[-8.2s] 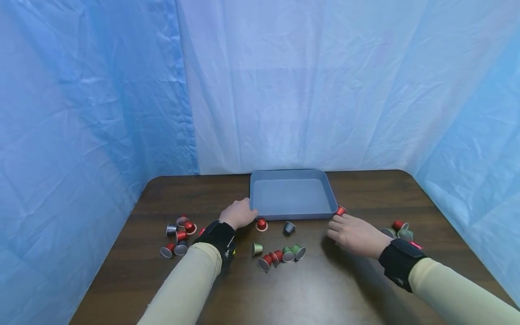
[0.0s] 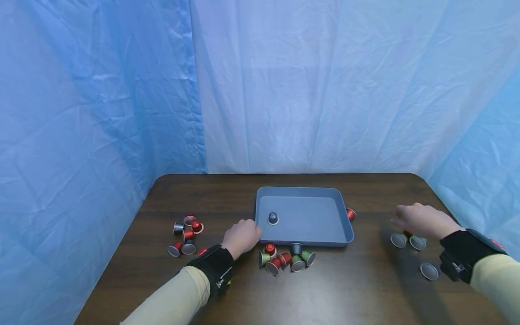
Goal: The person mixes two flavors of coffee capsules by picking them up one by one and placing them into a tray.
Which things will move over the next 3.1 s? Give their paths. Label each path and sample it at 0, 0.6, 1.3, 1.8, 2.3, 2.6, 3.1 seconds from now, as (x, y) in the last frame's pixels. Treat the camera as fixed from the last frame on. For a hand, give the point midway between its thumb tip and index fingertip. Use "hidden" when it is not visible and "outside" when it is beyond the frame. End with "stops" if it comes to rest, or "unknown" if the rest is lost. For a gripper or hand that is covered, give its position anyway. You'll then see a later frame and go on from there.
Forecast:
green coffee capsule: (399, 239) (399, 239) (400, 241) (394, 237) (393, 232) (393, 225) (390, 211)
right hand: (391, 225) (396, 234) (390, 239) (387, 243) (387, 239) (386, 234) (384, 219)

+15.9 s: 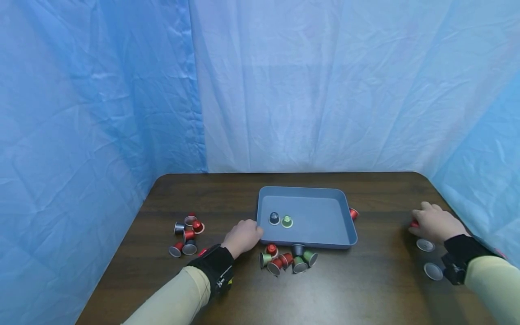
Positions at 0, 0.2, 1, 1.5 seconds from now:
red coffee capsule: (415, 224) (412, 219) (403, 206) (403, 196)
right hand: (409, 227) (405, 225) (396, 212) (394, 203)

